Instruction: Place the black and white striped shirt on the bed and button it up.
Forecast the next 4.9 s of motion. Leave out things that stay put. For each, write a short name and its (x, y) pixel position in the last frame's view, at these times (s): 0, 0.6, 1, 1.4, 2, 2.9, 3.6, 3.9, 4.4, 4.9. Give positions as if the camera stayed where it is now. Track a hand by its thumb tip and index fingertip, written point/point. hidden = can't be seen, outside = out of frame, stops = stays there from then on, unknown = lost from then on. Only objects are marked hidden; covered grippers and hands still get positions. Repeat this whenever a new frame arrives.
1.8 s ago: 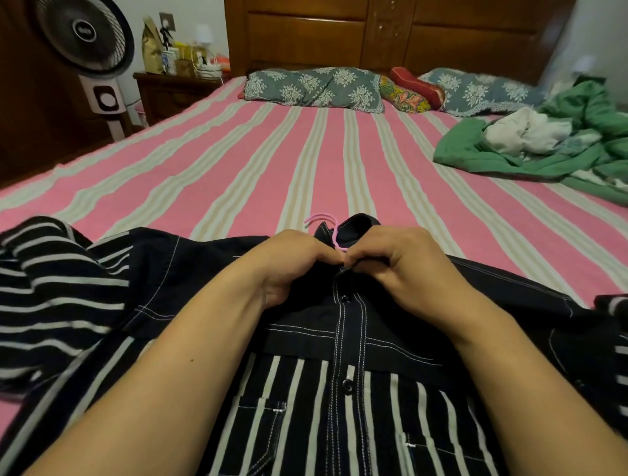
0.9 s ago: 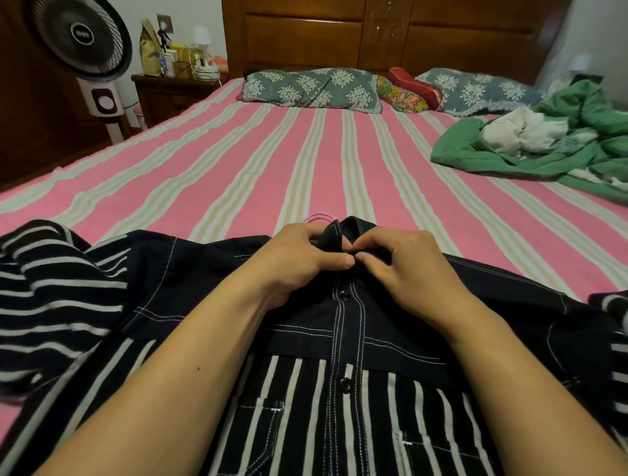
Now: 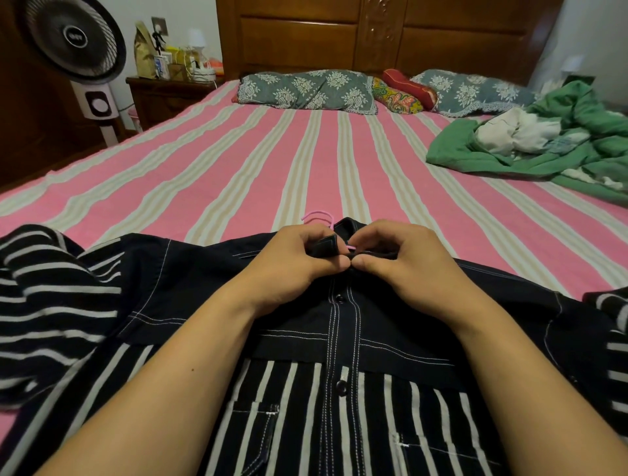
black and white striped shirt: (337, 373) (336, 375) (336, 375) (335, 376) (337, 370) outside hidden hidden hidden hidden
bright pink hanger: (323, 216) (323, 216) (323, 216) (323, 216) (323, 216) (356, 233) outside outside hidden outside
left hand: (346, 264)/(344, 257) (347, 268)/(342, 252) (356, 271)/(344, 253) (346, 271)/(337, 249) (282, 270)/(298, 278) (269, 335)/(253, 322) outside outside unknown
right hand: (355, 263)/(349, 251) (355, 259)/(349, 254) (356, 253)/(352, 247) (361, 260)/(356, 257) (373, 221)/(378, 260) (458, 294)/(544, 357) outside outside unknown

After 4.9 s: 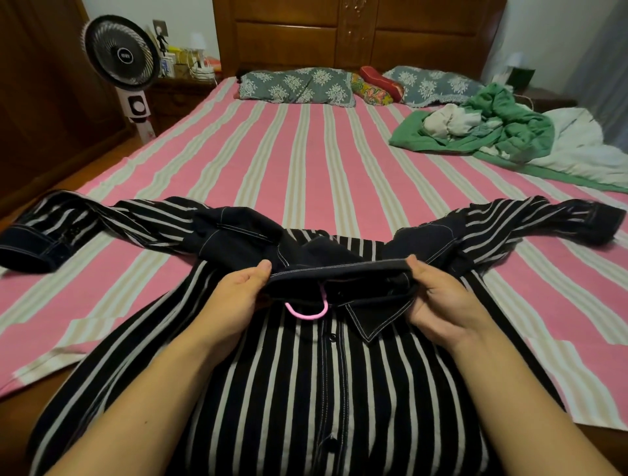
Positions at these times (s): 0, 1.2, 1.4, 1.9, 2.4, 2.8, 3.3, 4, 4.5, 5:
black and white striped shirt: (332, 353) (332, 352) (333, 355) (334, 353) (325, 360) (329, 358) (331, 353) (331, 319) (329, 285) (323, 266)
bright pink hanger: (323, 302) (322, 295) (323, 295) (325, 292) (325, 309) (324, 300) (326, 300) (322, 237) (325, 187) (327, 187)
left hand: (268, 262)/(294, 278) (259, 255)/(285, 254) (270, 257)/(288, 257) (271, 260)/(286, 263) (296, 271)/(315, 280) (308, 256)/(294, 243) (263, 273)/(263, 261) (280, 191)/(271, 189) (273, 258)/(266, 237) (271, 254)/(274, 230)
right hand: (404, 258)/(387, 261) (397, 266)/(388, 251) (393, 275)/(380, 264) (403, 259)/(383, 251) (374, 267)/(388, 225) (399, 270)/(404, 249) (394, 275)/(401, 266) (399, 202)/(400, 179) (356, 227)/(355, 220) (339, 185)/(342, 185)

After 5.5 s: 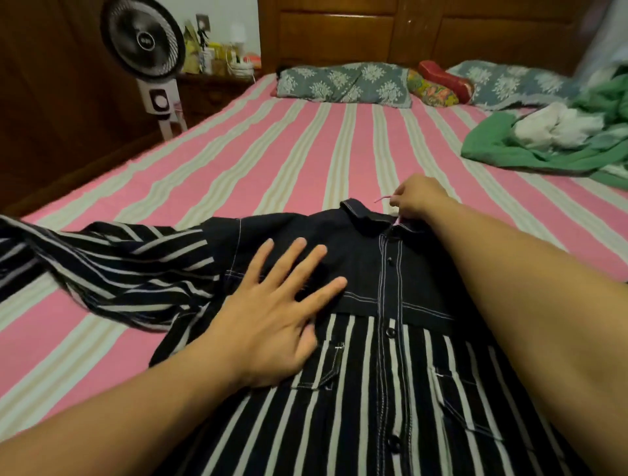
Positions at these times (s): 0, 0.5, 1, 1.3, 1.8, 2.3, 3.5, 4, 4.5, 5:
black and white striped shirt: (373, 358) (377, 347) (380, 342) (375, 328) (367, 338) (325, 381) outside outside outside outside
bright pink hanger: (395, 214) (386, 205) (394, 218) stops
left hand: (311, 327)/(333, 278) (316, 300)/(330, 261) (314, 302)/(325, 275) (384, 191)/(362, 216) (310, 209)/(314, 195) outside outside outside outside unknown
right hand: (397, 204)/(398, 208) (375, 169)/(386, 189) (375, 232)/(381, 252) (376, 238)/(384, 261) (378, 245)/(365, 230) (211, 273)/(208, 234) outside outside unknown

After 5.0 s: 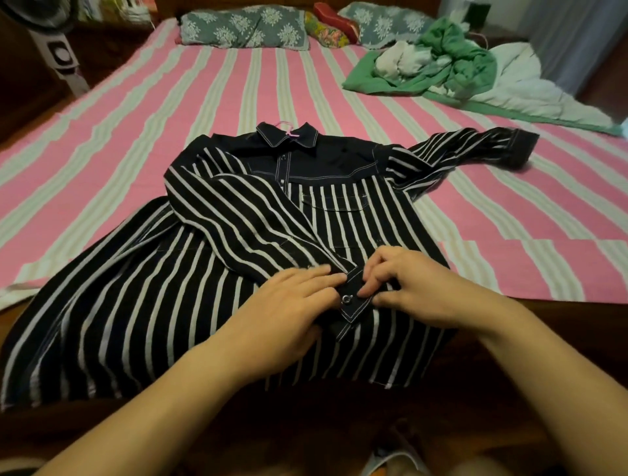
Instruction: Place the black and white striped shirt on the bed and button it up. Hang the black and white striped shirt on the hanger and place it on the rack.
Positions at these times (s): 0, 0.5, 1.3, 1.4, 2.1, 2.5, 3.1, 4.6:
black and white striped shirt: (270, 260) (301, 256) (296, 228) (299, 223) (271, 263) (282, 262) (275, 252) hidden
left hand: (324, 324)/(347, 299) (321, 203)/(332, 198) (395, 225)/(399, 201) (395, 221)/(400, 201) (195, 288)/(189, 278) (262, 278)/(295, 253) (227, 186)/(241, 166) unknown
right hand: (372, 301)/(359, 302) (471, 191)/(467, 178) (504, 168)/(496, 160) (521, 156)/(509, 146) (367, 253)/(334, 218) (364, 271)/(340, 246) (319, 175)/(295, 183) unknown

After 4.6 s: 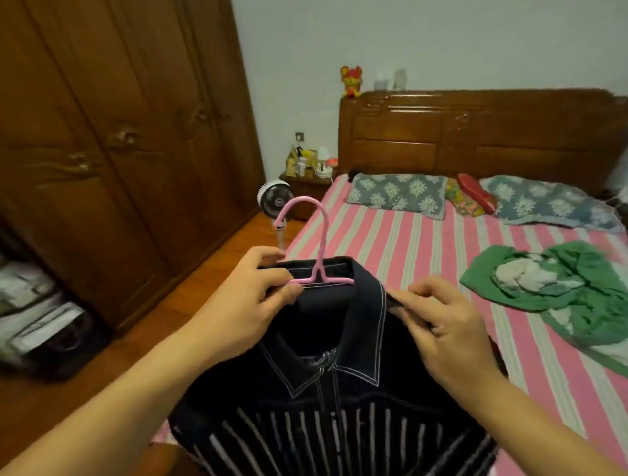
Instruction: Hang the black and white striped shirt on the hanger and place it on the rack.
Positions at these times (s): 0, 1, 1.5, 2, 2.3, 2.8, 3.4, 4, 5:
black and white striped shirt: (334, 417) outside outside outside outside hidden hidden hidden hidden
bright pink hanger: (319, 270) outside outside outside outside hidden hidden hidden hidden
left hand: (301, 285)/(296, 301) outside unknown
right hand: (393, 305)/(383, 287) outside outside outside outside unknown

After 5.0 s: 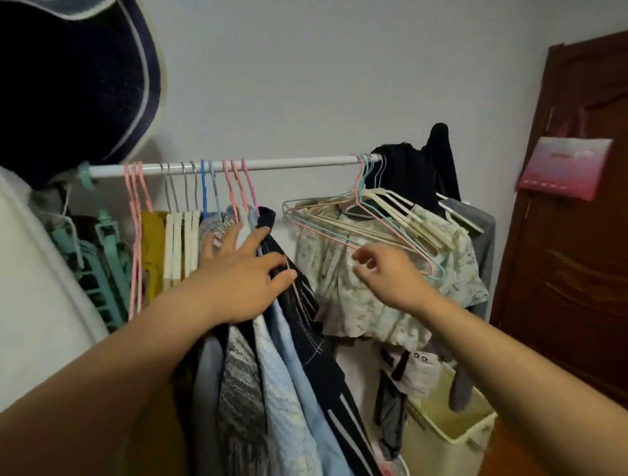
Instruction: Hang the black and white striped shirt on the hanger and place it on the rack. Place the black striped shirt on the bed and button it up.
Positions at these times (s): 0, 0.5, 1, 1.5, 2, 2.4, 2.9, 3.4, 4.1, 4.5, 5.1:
pale pink thin hanger: (358, 221) (358, 221) (362, 225) (341, 220) (410, 238) hidden hidden hidden hidden hidden hidden
bunch of blue and grey shirts on hangers: (260, 363) (258, 363) (261, 361) (263, 364) (269, 384) hidden hidden hidden hidden hidden hidden
left hand: (296, 268)/(288, 256) (293, 267)/(288, 259) (292, 266)/(287, 260) (295, 266)/(290, 262) (412, 269)/(402, 269) unknown
right hand: (355, 264)/(353, 260) (435, 267)/(452, 254) (426, 268)/(434, 265) (372, 238)/(365, 252) (449, 290)/(436, 305) unknown

